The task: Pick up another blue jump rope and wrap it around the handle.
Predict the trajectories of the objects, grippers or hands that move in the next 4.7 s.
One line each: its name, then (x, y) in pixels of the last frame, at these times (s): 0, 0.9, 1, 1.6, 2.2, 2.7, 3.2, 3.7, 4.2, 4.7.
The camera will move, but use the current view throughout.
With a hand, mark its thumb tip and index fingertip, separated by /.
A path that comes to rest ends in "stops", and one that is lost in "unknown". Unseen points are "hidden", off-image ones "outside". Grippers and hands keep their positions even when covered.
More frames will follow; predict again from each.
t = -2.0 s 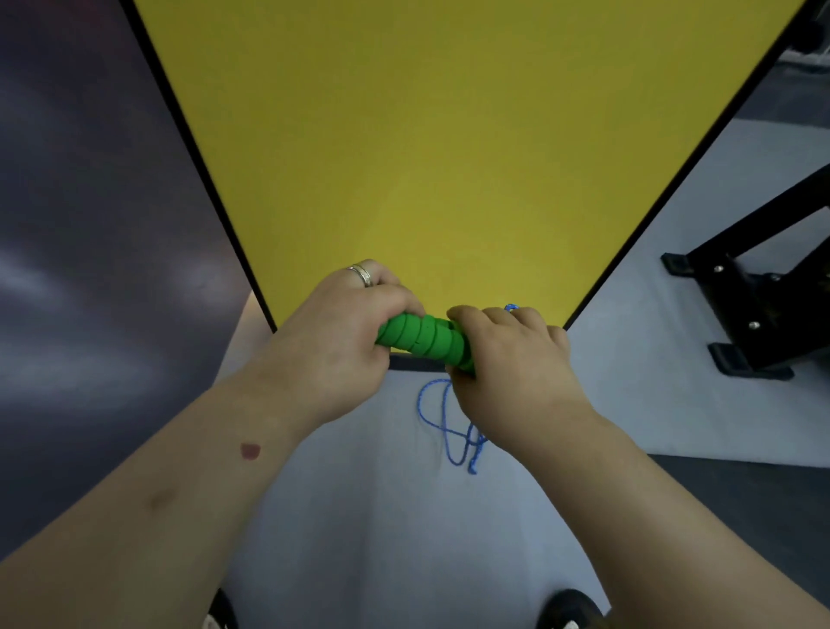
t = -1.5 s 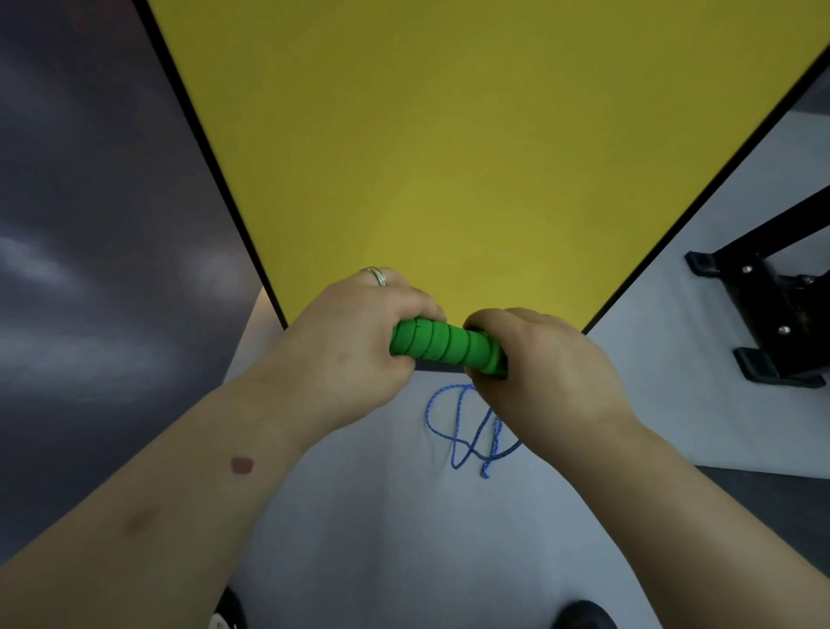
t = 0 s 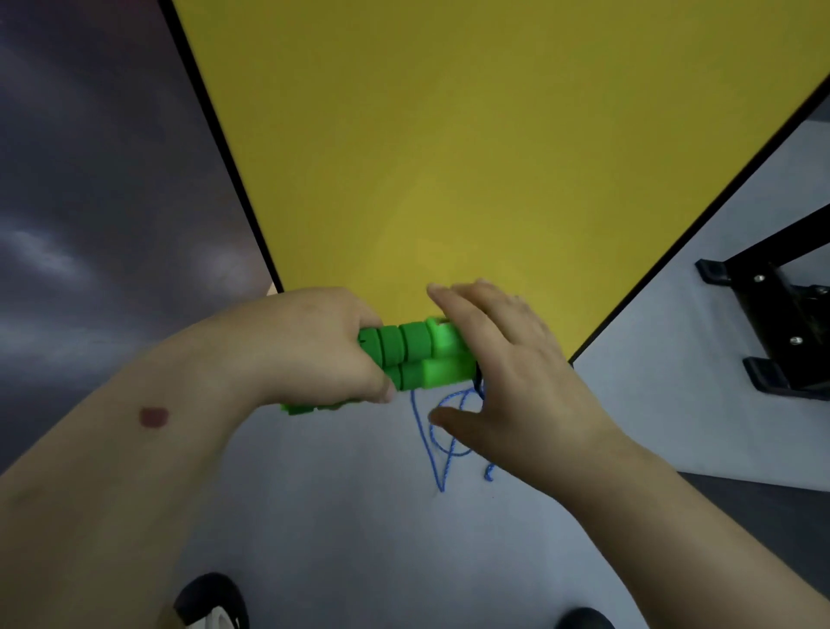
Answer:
blue jump rope with green handles: (409, 358) (457, 329) (450, 321) (411, 287) (432, 396) (397, 348) (395, 321) (412, 415) (375, 311) (402, 339)
left hand: (394, 390)/(368, 379) (461, 353)/(454, 320) (457, 350)/(429, 347) (427, 325)/(404, 320) (415, 446)/(418, 413) (407, 387)/(392, 363) (435, 344)/(438, 338) (410, 455)/(431, 434) (398, 331)/(389, 327) (414, 379)/(424, 349)
right hand: (435, 415)/(437, 289) (483, 364)/(470, 309) (495, 297)/(477, 322) (476, 308)/(470, 305) (464, 316)/(473, 338) (468, 337)/(483, 360) (456, 328)/(457, 369) (463, 342)/(478, 342) (461, 337)/(468, 363) (452, 364)/(486, 389)

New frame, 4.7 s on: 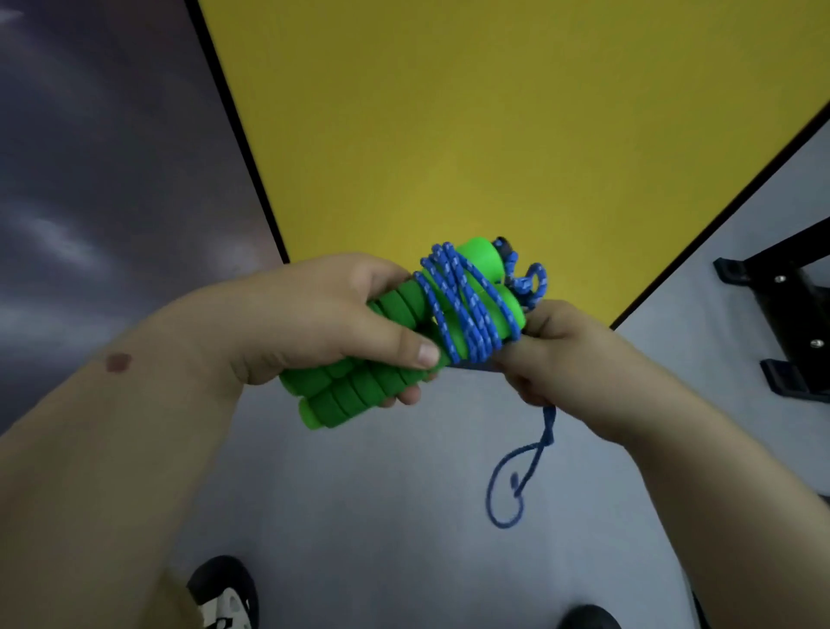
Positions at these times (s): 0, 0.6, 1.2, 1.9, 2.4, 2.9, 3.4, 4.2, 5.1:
blue jump rope with green handles: (418, 329) (458, 409) (433, 273) (475, 329) (443, 300) (458, 379) (446, 293) (468, 275) (468, 384)
left hand: (430, 368)/(439, 339) (445, 446)/(474, 376) (429, 318)/(407, 256) (420, 372)/(452, 293) (443, 312)/(427, 278) (462, 371)/(454, 297) (437, 273)/(404, 233) (420, 220)/(403, 181) (440, 334)/(453, 280)
right hand: (467, 355)/(500, 381) (470, 346)/(489, 339) (462, 348)/(450, 373) (478, 348)/(489, 360) (488, 339)/(478, 343) (510, 262)/(502, 264) (449, 354)/(482, 242) (508, 302)/(484, 294) (511, 291)/(502, 297)

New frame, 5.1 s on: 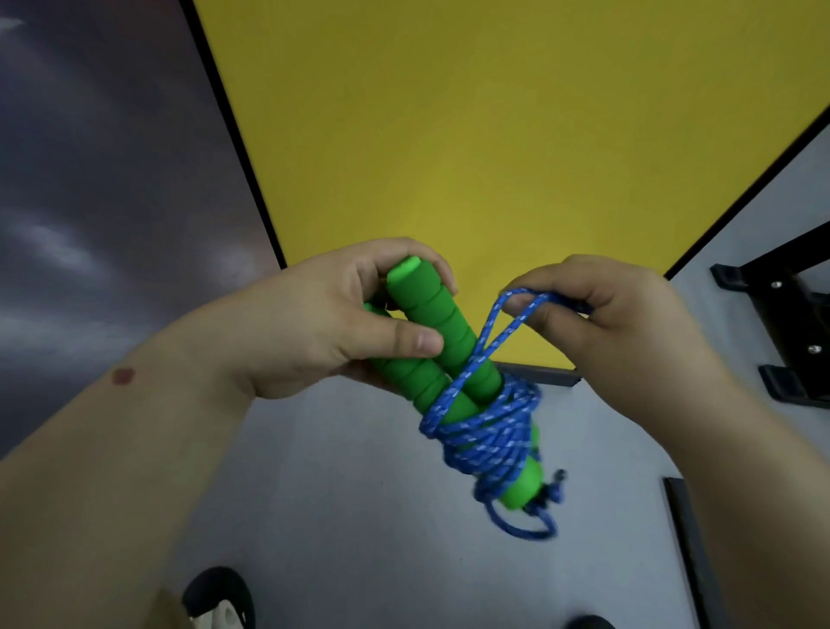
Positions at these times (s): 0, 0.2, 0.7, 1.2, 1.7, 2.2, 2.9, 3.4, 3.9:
blue jump rope with green handles: (467, 396) (490, 323) (465, 272) (462, 335) (485, 429) (485, 385) (414, 412) (437, 410) (404, 304)
left hand: (439, 346)/(451, 291) (434, 273)/(435, 231) (437, 244)/(413, 209) (451, 296)/(449, 233) (461, 354)/(497, 276) (521, 323)/(486, 273) (476, 300)/(469, 306) (466, 277)/(478, 273) (370, 178)/(372, 188)
right hand: (509, 302)/(500, 308) (473, 327)/(454, 346) (459, 338)/(479, 360) (487, 300)/(489, 313) (456, 300)/(456, 309) (499, 267)/(505, 281) (497, 278)/(496, 304) (496, 287)/(495, 284) (481, 348)/(447, 291)

